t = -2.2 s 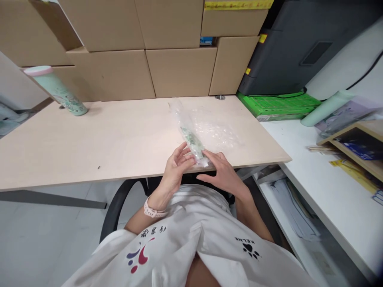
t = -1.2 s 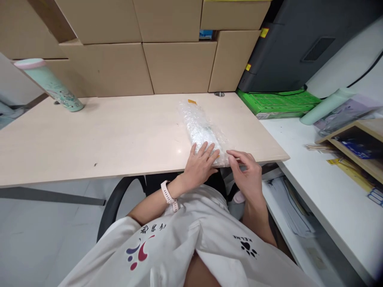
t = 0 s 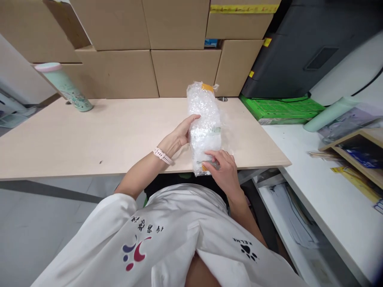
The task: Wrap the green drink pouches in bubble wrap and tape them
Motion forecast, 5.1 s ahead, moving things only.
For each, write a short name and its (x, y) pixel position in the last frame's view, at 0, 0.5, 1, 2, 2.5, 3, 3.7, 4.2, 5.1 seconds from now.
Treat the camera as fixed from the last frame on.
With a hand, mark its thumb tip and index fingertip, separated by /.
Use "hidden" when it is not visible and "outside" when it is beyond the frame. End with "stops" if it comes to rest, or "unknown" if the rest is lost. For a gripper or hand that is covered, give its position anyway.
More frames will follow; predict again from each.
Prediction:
green and white drink pouch: (208, 146) (207, 149) (213, 163) (193, 142) (195, 143) (194, 142) (173, 143) (175, 139) (179, 144)
bubble wrap sheet with orange tape: (205, 129) (207, 136) (212, 135) (193, 150) (195, 149) (195, 148) (189, 128) (199, 132) (210, 136)
right hand: (206, 160)/(205, 154) (203, 161)/(215, 141) (202, 174)/(211, 165) (209, 150)/(205, 138) (197, 155)/(190, 143) (211, 147)/(208, 139) (205, 146)/(204, 135) (201, 152)/(198, 140) (230, 153)/(232, 155)

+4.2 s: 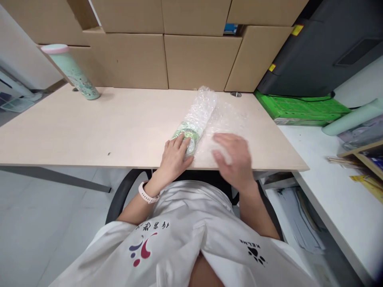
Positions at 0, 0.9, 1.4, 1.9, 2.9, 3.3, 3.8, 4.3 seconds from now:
green and white drink pouch: (187, 136) (190, 141) (200, 141) (199, 142) (195, 127) (176, 138) stops
bubble wrap sheet with orange tape: (212, 129) (223, 134) (223, 134) (223, 134) (223, 134) (223, 134) (222, 132) (226, 133)
left hand: (190, 157)/(190, 139) (179, 149)/(177, 140) (172, 153)/(174, 143) (172, 157)/(175, 154) (172, 158)/(175, 154) (170, 157)/(176, 157) (158, 148)/(155, 140) (161, 149)/(161, 142)
right hand: (218, 152)/(215, 139) (244, 153)/(245, 156) (187, 168)/(189, 144) (203, 159)/(197, 150) (206, 132)/(200, 131) (178, 153)/(174, 155) (177, 157)/(173, 151) (172, 158)/(171, 149)

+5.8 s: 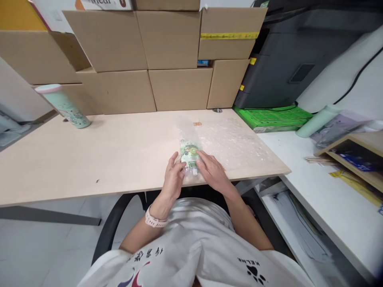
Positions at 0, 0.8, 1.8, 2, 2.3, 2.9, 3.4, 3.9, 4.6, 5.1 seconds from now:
green and white drink pouch: (190, 154) (200, 155) (198, 150) (198, 152) (212, 150) (228, 151) (228, 151) (213, 167) (196, 172) (199, 193)
bubble wrap sheet with orange tape: (218, 147) (210, 144) (212, 145) (212, 145) (218, 141) (229, 141) (227, 140) (205, 155) (195, 144) (191, 168)
left hand: (186, 164)/(178, 152) (215, 173)/(211, 158) (200, 169)/(202, 158) (198, 164)/(190, 150) (210, 163)/(207, 146) (233, 162)/(238, 153) (242, 171)/(239, 157) (215, 157)/(214, 156) (191, 171)/(184, 153) (183, 175)/(187, 153)
right hand: (197, 162)/(193, 152) (221, 161)/(215, 160) (203, 167)/(203, 159) (203, 165)/(203, 164) (214, 166)/(209, 165) (220, 178)/(214, 172) (241, 152)/(234, 149) (222, 167)/(218, 159) (205, 178)/(200, 167) (210, 199)/(203, 170)

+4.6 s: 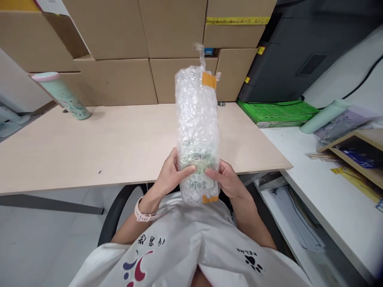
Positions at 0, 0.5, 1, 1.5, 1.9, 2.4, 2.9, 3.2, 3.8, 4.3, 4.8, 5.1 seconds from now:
green and white drink pouch: (198, 163) (200, 186) (194, 152) (185, 151) (185, 150) (179, 150) (148, 152) (159, 152) (171, 148) (153, 144) (168, 150) (167, 152)
bubble wrap sheet with orange tape: (198, 136) (193, 160) (196, 152) (188, 150) (188, 149) (187, 149) (177, 139) (186, 135) (195, 135) (195, 136) (203, 141) (198, 142)
left hand: (193, 162)/(187, 145) (186, 166)/(190, 144) (187, 152)/(181, 138) (196, 164)/(190, 143) (194, 165)/(192, 147) (176, 160)/(166, 142) (157, 154)/(149, 141) (178, 161)/(175, 148) (187, 160)/(185, 155) (152, 151)/(147, 135) (180, 164)/(180, 158) (138, 158)/(129, 149)
right hand: (207, 169)/(202, 159) (212, 190)/(205, 161) (199, 150)/(208, 128) (192, 154)/(187, 140) (196, 154)/(192, 140) (196, 148)/(186, 141) (183, 145)/(172, 138) (213, 138)/(205, 126) (217, 137)/(208, 131) (230, 134)/(222, 130) (219, 141)/(214, 133) (187, 159)/(182, 156)

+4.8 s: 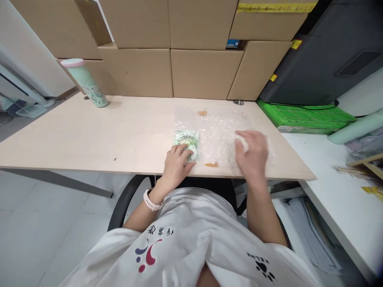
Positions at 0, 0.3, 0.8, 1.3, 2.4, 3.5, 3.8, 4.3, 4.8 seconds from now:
green and white drink pouch: (187, 145) (187, 147) (187, 147) (184, 142) (156, 151) (164, 144) (171, 137) (192, 149) (194, 150)
bubble wrap sheet with orange tape: (218, 140) (214, 140) (215, 143) (215, 143) (214, 140) (217, 139) (223, 143) (226, 145) (228, 145)
left hand: (193, 160)/(193, 155) (152, 150)/(144, 140) (189, 172)/(190, 159) (183, 169)/(182, 150) (149, 156)/(149, 147) (170, 154)/(157, 145) (182, 153)/(174, 142) (196, 165)/(207, 169) (182, 164)/(175, 146)
right hand: (238, 142)/(233, 133) (201, 157)/(196, 153) (211, 157)/(210, 161) (197, 147)/(198, 134) (173, 159)/(169, 155) (182, 166)/(177, 154) (188, 173)/(183, 169) (213, 170)/(203, 168) (202, 166)/(197, 156)

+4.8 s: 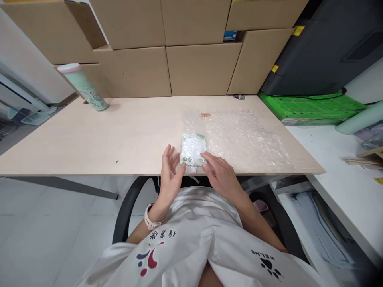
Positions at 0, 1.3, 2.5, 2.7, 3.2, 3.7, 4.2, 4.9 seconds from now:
green and white drink pouch: (194, 150) (216, 147) (258, 148) (260, 147) (224, 148) (227, 159) (218, 178) (216, 149)
bubble wrap sheet with orange tape: (230, 142) (231, 135) (253, 143) (253, 143) (208, 133) (208, 122) (198, 150) (214, 150)
left hand: (184, 164)/(175, 146) (226, 169)/(231, 156) (246, 166)/(239, 149) (243, 156)/(235, 148) (222, 151)/(221, 150) (205, 160)/(192, 130) (196, 150)/(191, 130) (216, 160)/(212, 148)
right hand: (204, 165)/(199, 155) (237, 167)/(235, 152) (247, 168)/(244, 170) (254, 165)/(248, 163) (227, 175)/(227, 168) (233, 174)/(231, 168) (233, 191)/(235, 167) (225, 164)/(238, 144)

